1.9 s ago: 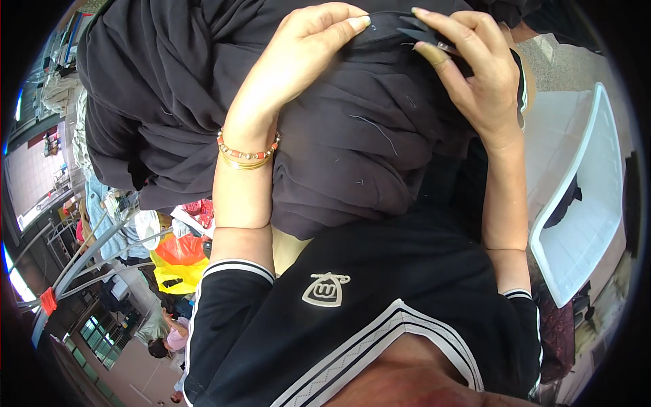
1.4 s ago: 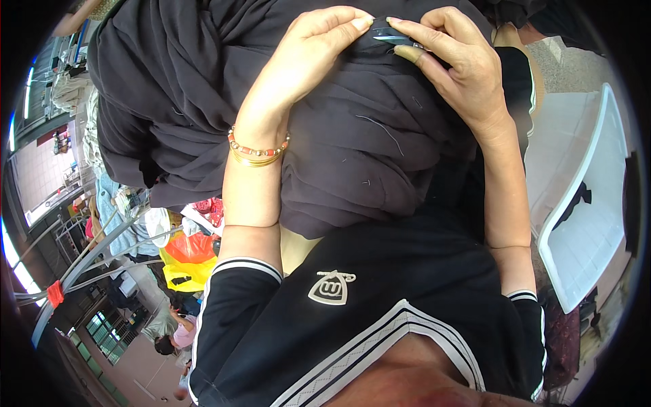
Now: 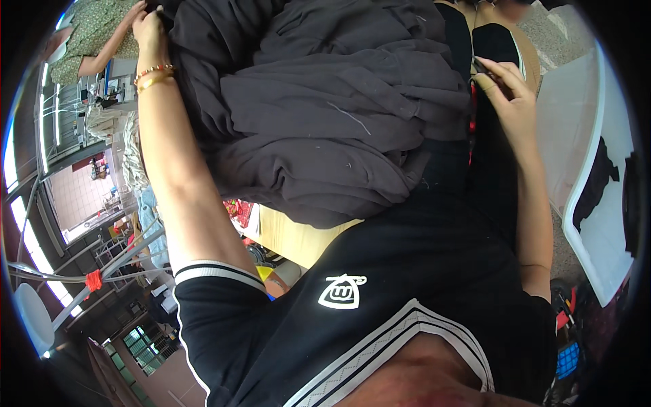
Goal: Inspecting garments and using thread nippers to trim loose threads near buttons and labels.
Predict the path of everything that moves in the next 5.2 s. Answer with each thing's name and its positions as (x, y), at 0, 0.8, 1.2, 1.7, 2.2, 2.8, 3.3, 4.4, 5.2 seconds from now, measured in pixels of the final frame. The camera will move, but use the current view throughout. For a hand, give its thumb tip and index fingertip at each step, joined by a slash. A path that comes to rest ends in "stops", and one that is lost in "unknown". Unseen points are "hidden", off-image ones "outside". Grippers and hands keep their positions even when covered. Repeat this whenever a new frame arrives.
metal thread nippers: (481, 68) (475, 120) (410, 40) (390, 80) (458, 144) (411, 62) hidden hidden hidden
dark gray buttoned shirt: (275, 71) (317, 79) (319, 75) (277, 70) (320, 101) (350, 118) hidden hidden hidden
left hand: (156, 6)/(154, 3) (341, 76)/(347, 64) (310, 27)/outside (288, 15)/(275, 14) (334, 73)/(315, 65) (353, 69)/(346, 64) (337, 73)/(332, 52) (349, 78)/(349, 60) (352, 63)/(329, 34)
right hand: (479, 78)/(477, 59) (449, 136)/(452, 124) (381, 47)/(377, 10) (387, 83)/(386, 74) (457, 150)/(450, 139) (383, 81)/(384, 53) (429, 116)/(430, 96) (408, 94)/(409, 81) (433, 98)/(427, 80)

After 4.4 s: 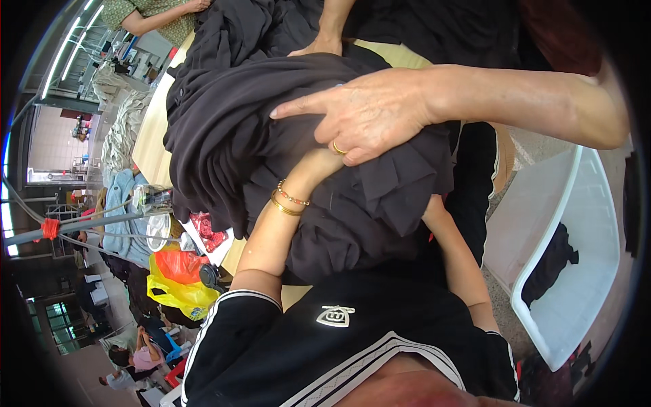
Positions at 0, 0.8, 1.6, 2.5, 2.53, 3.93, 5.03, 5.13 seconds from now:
metal thread nippers: hidden hidden (447, 164) (461, 161) (461, 160) (510, 169) (455, 176) (455, 175)
dark gray buttoned shirt: (259, 117) (259, 117) (259, 117) (299, 144) (300, 145) (346, 178) (359, 209) (359, 210)
left hand: (360, 140)/(363, 126) (366, 129)/(357, 99) (348, 188)/(367, 169) (305, 168)/(318, 129) (301, 169)/(316, 132) (435, 171)/(440, 162) (418, 167)/(427, 160) (419, 168)/(428, 161)
right hand: (399, 168)/(404, 158) (417, 178)/(417, 162) (439, 160)/(432, 153) (452, 157)/(440, 152) (452, 157)/(440, 152) (501, 172)/(501, 158) (449, 186)/(451, 162) (450, 184)/(452, 162)

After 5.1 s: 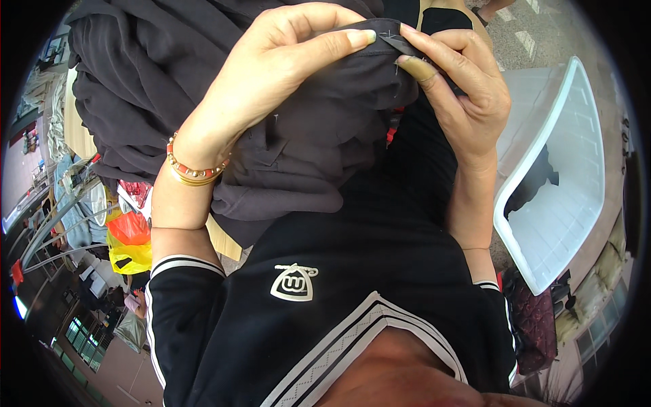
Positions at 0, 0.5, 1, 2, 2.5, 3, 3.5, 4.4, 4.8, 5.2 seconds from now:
metal thread nippers: (411, 50) (421, 52) (372, 66) (404, 53) (482, 53) (452, 65) (387, 48) (408, 51) (369, 37) (362, 38)
dark gray buttoned shirt: (300, 112) (278, 132) (255, 136) (242, 141) (198, 66) (223, 87) (215, 113) (265, 109) stops
left hand: (345, 39)/(363, 31) (310, 52)/(333, 31) (307, 49)/(349, 14) (317, 84)/(340, 31) unknown
right hand: (404, 64)/(404, 29) (399, 67)/(404, 23) (368, 83)/(360, 41) (393, 65)/(397, 27) (472, 63)/(482, 40) (443, 75)/(449, 52) (355, 53)/(362, 33) (381, 63)/(384, 18) (357, 54)/(354, 14) (355, 50)/(347, 15)

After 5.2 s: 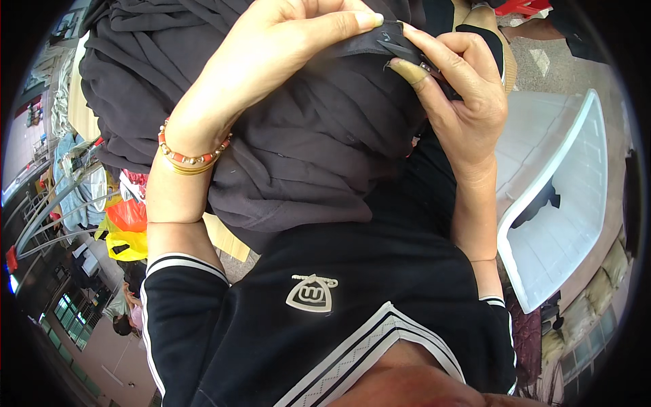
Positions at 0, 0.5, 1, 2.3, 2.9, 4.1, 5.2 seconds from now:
metal thread nippers: (412, 55) (416, 56) (413, 53) (359, 38) (354, 28) (402, 133) (375, 94)
dark gray buttoned shirt: (295, 117) (300, 123) (293, 131) (260, 126) (238, 120) (281, 134) (291, 155)
left hand: (366, 13)/(380, 28) (374, 17)/(386, 35) (371, 22)/(376, 38) (295, 5)/(299, 12) (258, 18)/(289, 18) (265, 77)/(266, 66) (319, 86)/(319, 79)
right hand: (400, 66)/(402, 28) (410, 68)/(409, 36) (403, 65)/(405, 32) (355, 62)/(346, 15) (337, 47)/outside (405, 121)/(395, 107) (372, 111)/(366, 71)

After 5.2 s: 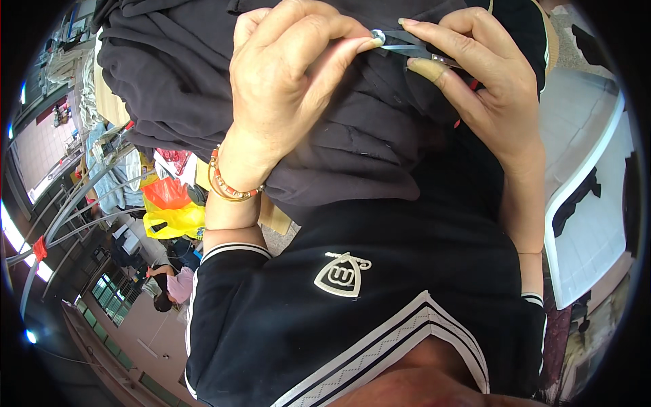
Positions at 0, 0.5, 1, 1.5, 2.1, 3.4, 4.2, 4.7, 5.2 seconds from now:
metal thread nippers: (419, 49) (404, 43) (478, 40) (518, 69) (503, 23) outside outside outside outside
dark gray buttoned shirt: (331, 117) (331, 116) (310, 85) (261, 25) (293, 67) (307, 82) (307, 75) (307, 75) (312, 78)
left hand: (356, 42)/(355, 34) (357, 46)/(351, 36) (298, 36)/outside unknown
right hand: (417, 68)/(406, 23) (413, 59)/(399, 22) (477, 54)/(475, 18) (502, 73)/(513, 43) (484, 38)/outside outside outside outside outside

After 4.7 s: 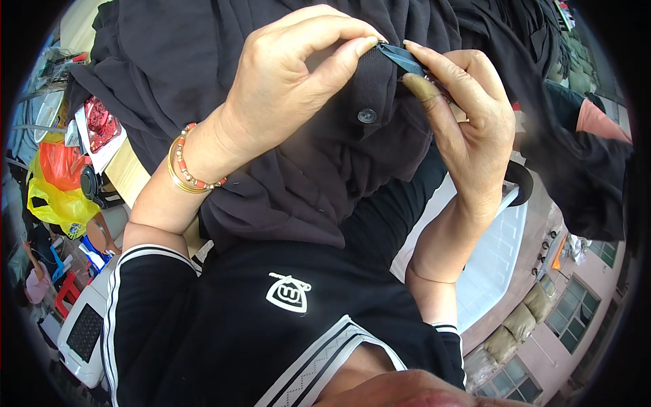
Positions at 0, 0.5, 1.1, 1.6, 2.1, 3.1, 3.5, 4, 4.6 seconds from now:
metal thread nippers: (410, 62) (413, 65) (432, 68) (485, 149) (419, 167) (468, 178) (488, 184) (386, 150) (427, 266)
dark gray buttoned shirt: (310, 132) (312, 136) (303, 110) (326, 49) (313, 123) (429, 117) (312, 28) (304, 72) (365, 93)
right hand: (413, 81)/(414, 45) (415, 86)/(417, 48) (430, 88)/(441, 58) (475, 153)/(484, 138) (399, 170)/(415, 145) (522, 177)/(518, 178) (472, 169)/(453, 160) (369, 145)/(372, 145) (395, 287)/(410, 270)

